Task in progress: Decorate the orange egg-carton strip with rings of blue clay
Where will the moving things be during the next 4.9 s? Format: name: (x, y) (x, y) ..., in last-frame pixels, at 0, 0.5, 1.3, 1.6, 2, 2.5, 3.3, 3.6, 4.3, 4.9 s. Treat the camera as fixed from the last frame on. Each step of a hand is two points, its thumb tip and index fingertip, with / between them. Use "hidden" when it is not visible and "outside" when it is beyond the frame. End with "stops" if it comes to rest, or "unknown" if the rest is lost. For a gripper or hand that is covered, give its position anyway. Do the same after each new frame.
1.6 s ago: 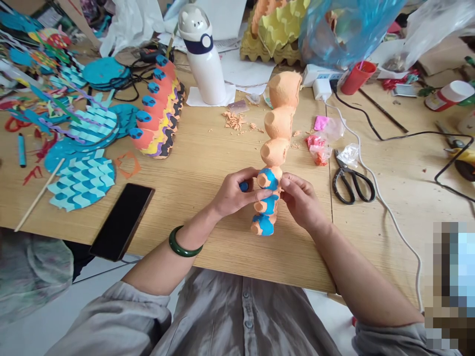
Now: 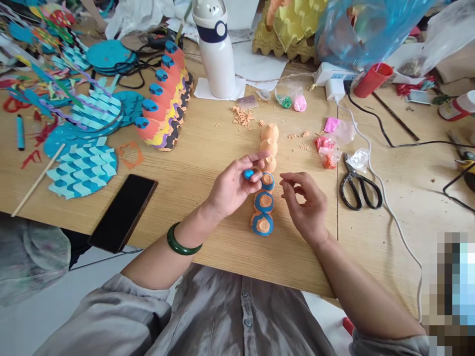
orange egg-carton strip: (266, 179) (266, 179) (266, 179) (266, 179) (266, 179) (266, 179) (266, 179) (271, 174) (281, 162) (283, 158)
lump of blue clay: (249, 174) (271, 188) (274, 183) (273, 185) (273, 186) (261, 175) (245, 180) (247, 176) (257, 183) (256, 184)
left hand: (253, 160)/(268, 154) (276, 178)/(289, 159) (283, 181)/(275, 181) (282, 182)/(275, 182) (282, 180)/(275, 182) (275, 176)/(269, 174) (267, 173)/(253, 189) (269, 169)/(262, 184) (283, 187)/(271, 186) (283, 186)/(273, 184)
right hand: (284, 184)/(278, 178) (273, 192)/(274, 185) (278, 191)/(276, 186) (279, 190)/(276, 189) (276, 191)/(274, 189) (276, 192)/(275, 192) (283, 174)/(282, 176) (290, 175)/(287, 176) (288, 182)/(286, 177) (293, 176)/(292, 173)

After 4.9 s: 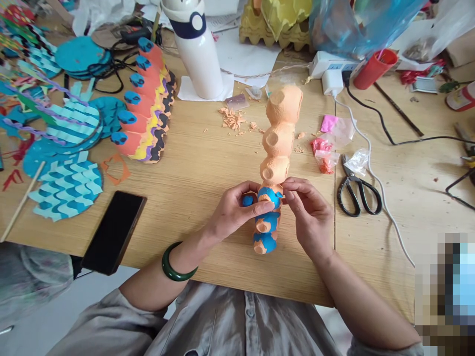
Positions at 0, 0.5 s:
right hand: (286, 192)/(284, 189) (281, 192)/(277, 203)

